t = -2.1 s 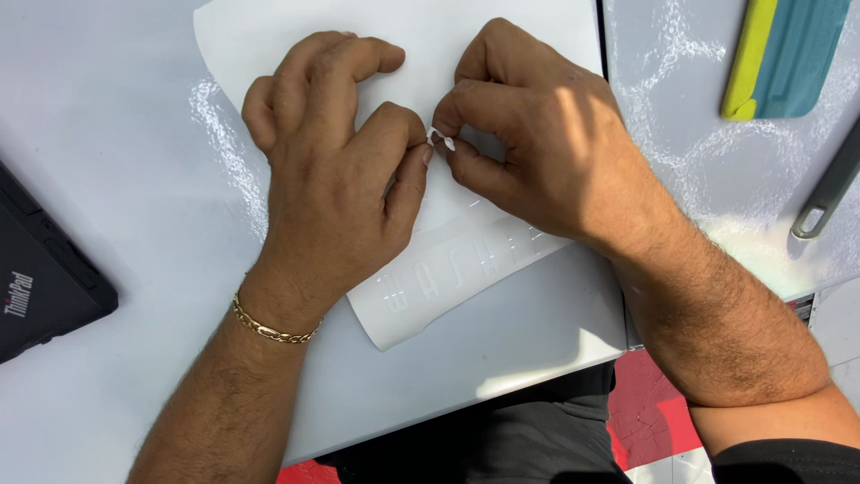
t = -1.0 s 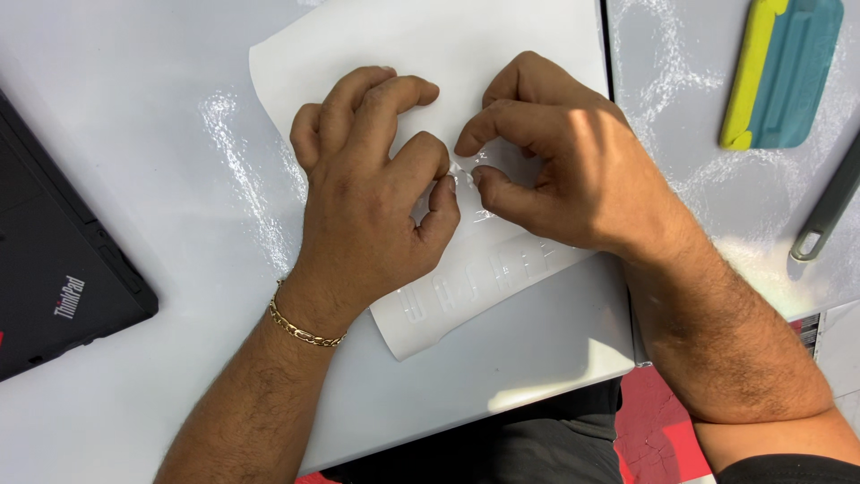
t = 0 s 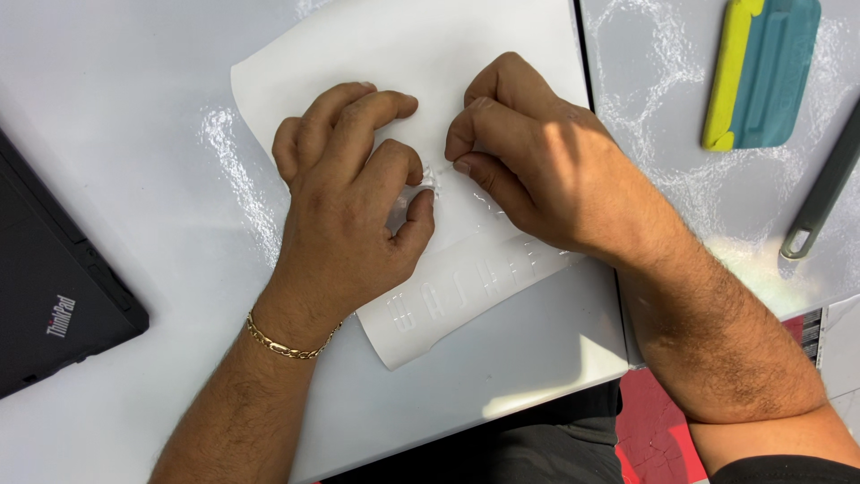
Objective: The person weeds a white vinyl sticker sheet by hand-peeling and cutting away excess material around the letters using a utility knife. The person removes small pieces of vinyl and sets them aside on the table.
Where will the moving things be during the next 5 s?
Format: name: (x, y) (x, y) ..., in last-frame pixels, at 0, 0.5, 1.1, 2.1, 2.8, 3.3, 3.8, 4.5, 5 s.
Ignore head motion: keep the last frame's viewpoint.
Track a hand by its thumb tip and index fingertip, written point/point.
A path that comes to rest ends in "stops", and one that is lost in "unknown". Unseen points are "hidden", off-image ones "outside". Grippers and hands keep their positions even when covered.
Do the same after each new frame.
small curled white vinyl scrap: (429, 180) (429, 186) (447, 203) (443, 199) (435, 207) (433, 211) (432, 216) (431, 194) (422, 198)
left hand: (416, 189)/(405, 189) (407, 193)/(411, 188) (409, 189)/(416, 187) (421, 193)/(425, 201) (418, 205)/(415, 211) (413, 210)/(413, 212) (409, 220)/(416, 221) (408, 198)/(408, 197) (392, 209)/(393, 210)
right hand: (470, 156)/(459, 153) (459, 199)/(432, 151) (458, 198)/(440, 190) (460, 185)/(463, 153) (459, 183)/(466, 148) stops

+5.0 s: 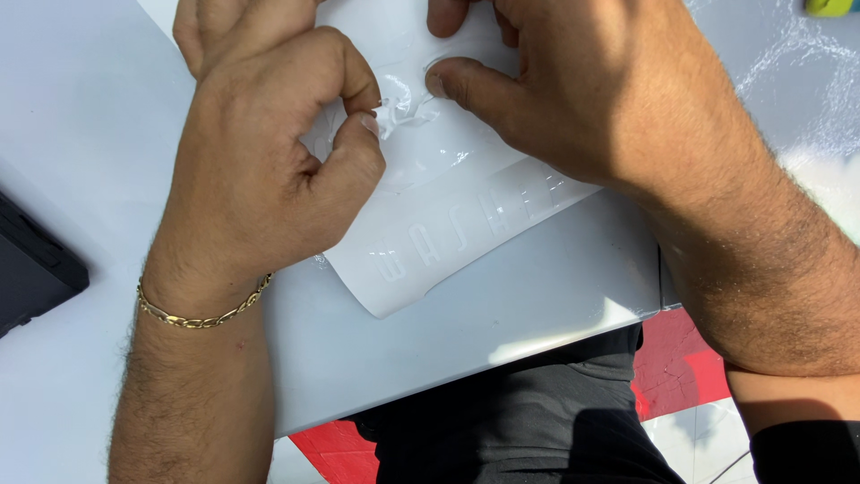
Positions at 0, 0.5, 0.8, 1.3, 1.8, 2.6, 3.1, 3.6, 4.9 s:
small curled white vinyl scrap: (394, 108) (404, 93) (409, 89) (397, 98) (394, 97) (392, 112) (402, 107) (406, 97) (419, 109)
left hand: (353, 126)/(354, 127) (336, 101)/(375, 104) (312, 102)/(376, 98) (339, 130)/(359, 105) (357, 116)/(352, 107) (345, 119)/(346, 112) (362, 101)/(362, 118) (390, 130)/(366, 123) (387, 116)/(386, 120)

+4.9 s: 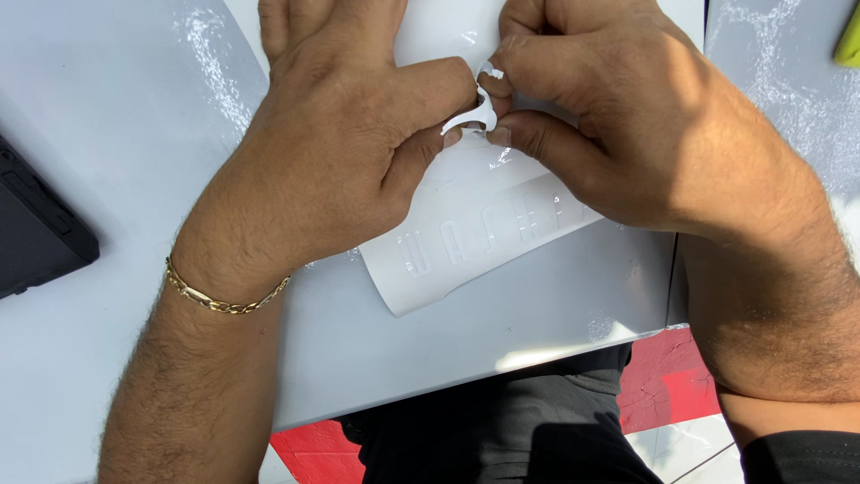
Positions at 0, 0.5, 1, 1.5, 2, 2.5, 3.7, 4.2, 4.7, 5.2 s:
small curled white vinyl scrap: (478, 110) (469, 95) (481, 70) (460, 137) (441, 138) (458, 100) (472, 178) (500, 191) (514, 179) (516, 183)
left hand: (443, 114)/(445, 118) (436, 127)/(425, 121) (383, 143)/(438, 122) (377, 152)/(425, 83) (355, 113)/(397, 73) (446, 162)/(416, 110) (464, 195)/(440, 190) (495, 199)/(467, 200) (506, 195)/(482, 196) (472, 225)/(506, 229)
right hand: (498, 114)/(523, 118) (511, 128)/(507, 106) (486, 156)/(491, 70) (462, 132)/(459, 100) (479, 125)/(453, 121) (458, 96)/(461, 95) (572, 105)/(549, 53) (564, 118)/(521, 131) (554, 145)/(501, 124) (547, 157)/(527, 115)

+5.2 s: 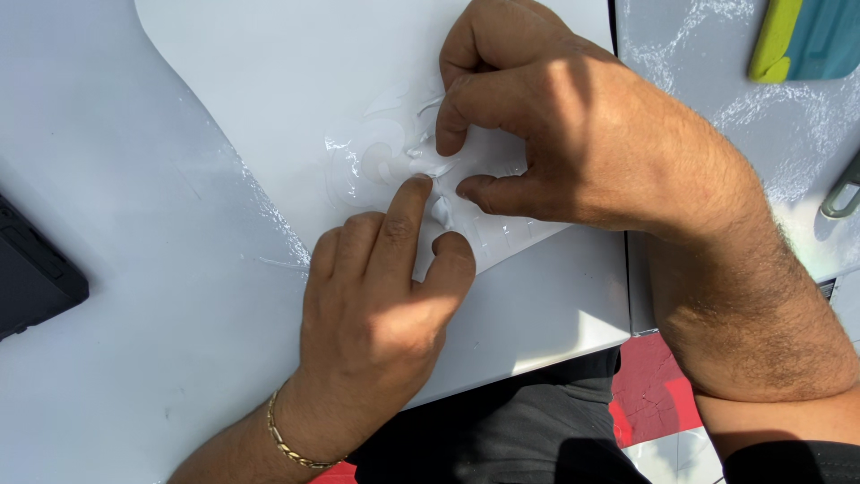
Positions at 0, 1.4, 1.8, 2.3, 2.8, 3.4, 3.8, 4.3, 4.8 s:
small curled white vinyl scrap: (442, 211) (377, 252) (382, 238) (389, 223) (394, 209) (409, 208) (410, 207) (404, 207) (380, 203)
thin white vinyl strip: (421, 145) (421, 145) (421, 145) (429, 136) (422, 145) (425, 148) (429, 151) (429, 156) (430, 164)
left hand: (405, 250)/(436, 253) (416, 234)/(352, 284) (400, 172)/(387, 143) (409, 157)/(402, 162) (412, 163)/(397, 174) (420, 166)/(406, 182) (417, 167)/(407, 189) (417, 170)/(403, 191) (405, 178)/(394, 157)
right hand: (474, 184)/(447, 150) (479, 136)/(441, 107) (498, 111)/(477, 82) (465, 172)/(465, 94) (456, 165)/(422, 133) (453, 168)/(420, 133) (446, 170)/(418, 135) (441, 175)/(417, 143) (442, 165)/(429, 153)

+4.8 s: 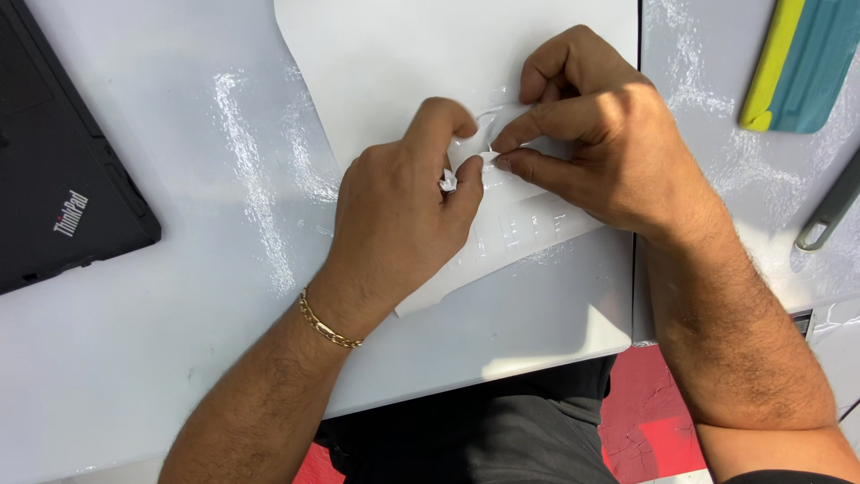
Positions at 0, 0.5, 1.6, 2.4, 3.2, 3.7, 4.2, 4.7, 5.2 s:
thin white vinyl strip: (489, 156) (496, 158) (513, 155) (502, 144) (520, 151) (513, 153) (522, 143) (522, 143) (528, 140)
left hand: (472, 162)/(466, 143) (454, 173)/(489, 136) (455, 164)/(481, 138) (459, 152)/(465, 143) (480, 158)/(483, 142) (455, 157)/(472, 151) (478, 153)/(469, 153) (482, 156)/(470, 156) (485, 156)/(470, 156)
right hand: (500, 157)/(495, 144) (499, 161)/(499, 151) (560, 156)/(570, 54) (528, 144)/(509, 91) (555, 142)/(504, 95) (533, 139)/(504, 118) (546, 146)/(531, 131) (570, 132)/(554, 120) (564, 130)/(554, 129)

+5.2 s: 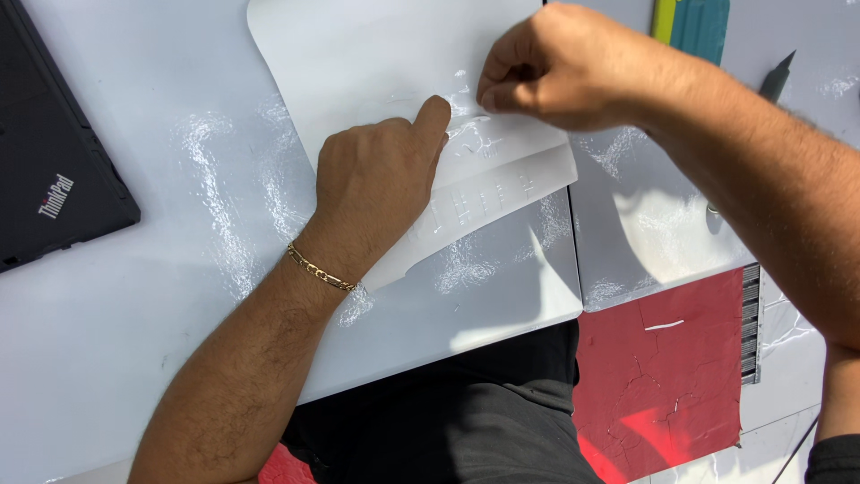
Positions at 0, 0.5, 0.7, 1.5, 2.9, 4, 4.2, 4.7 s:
thin white vinyl strip: (469, 116) (465, 119) (466, 122) (463, 124) (452, 126) stops
left hand: (435, 134)/(422, 133) (434, 134)/(421, 130) (436, 135)/(421, 129) (439, 139)/(419, 117) (410, 163)/(471, 128) (412, 169)/(479, 122) (408, 169)/(475, 126) (412, 163)/(470, 124)
right hand: (496, 103)/(490, 107) (498, 112)/(496, 119) (495, 117)/(492, 126) (501, 129)/(496, 118) (510, 130)/(509, 127) (503, 116)/(506, 124) (510, 108)/(505, 111) (493, 116)/(494, 116)

